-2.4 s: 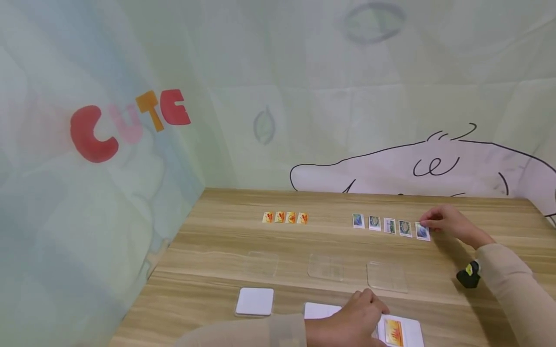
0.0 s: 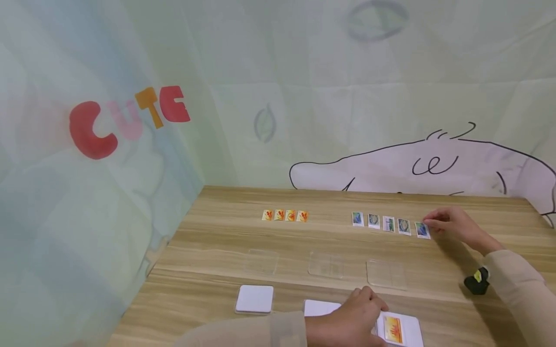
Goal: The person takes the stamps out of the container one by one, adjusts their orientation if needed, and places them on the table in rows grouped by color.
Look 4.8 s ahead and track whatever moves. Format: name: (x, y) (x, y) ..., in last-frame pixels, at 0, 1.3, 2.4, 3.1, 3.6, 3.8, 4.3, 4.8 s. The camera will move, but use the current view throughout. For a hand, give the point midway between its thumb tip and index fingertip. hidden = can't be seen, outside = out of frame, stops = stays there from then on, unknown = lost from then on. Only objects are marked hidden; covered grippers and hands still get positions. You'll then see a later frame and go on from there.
right hand: (410, 221) (410, 233) (400, 259) (389, 279) (385, 286) (385, 293) (385, 305) (381, 312)

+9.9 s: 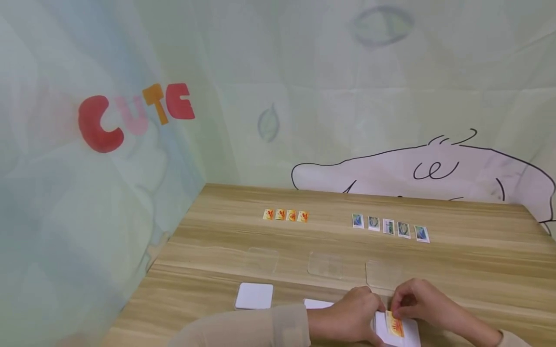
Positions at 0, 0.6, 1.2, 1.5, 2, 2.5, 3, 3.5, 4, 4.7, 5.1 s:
orange and yellow stamp: (395, 324) (394, 318) (396, 309) (396, 302) (390, 291) (382, 279) (378, 273) (374, 266) (373, 257) (367, 247) (362, 241)
right hand: (380, 310) (381, 304) (383, 297) (382, 289) (378, 279) (371, 268) (367, 261) (363, 256) (361, 247) (357, 238) (352, 233)

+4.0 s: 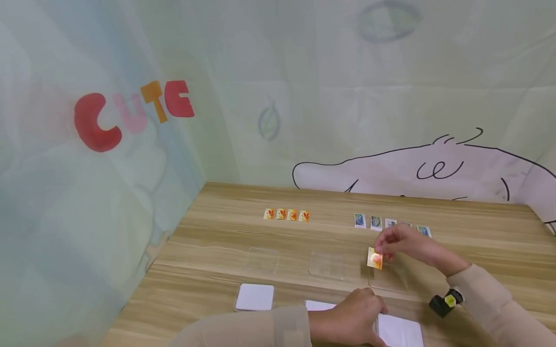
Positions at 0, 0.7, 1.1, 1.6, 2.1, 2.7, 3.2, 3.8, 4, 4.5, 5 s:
orange and yellow stamp: (375, 258) (370, 248) (364, 242) (354, 237) (346, 230) (340, 225) (333, 222) (329, 220) (328, 220) (324, 219) (322, 219)
right hand: (363, 248) (359, 239) (354, 234) (345, 227) (337, 223) (330, 218) (323, 215) (320, 213) (319, 212) (316, 211) (313, 212)

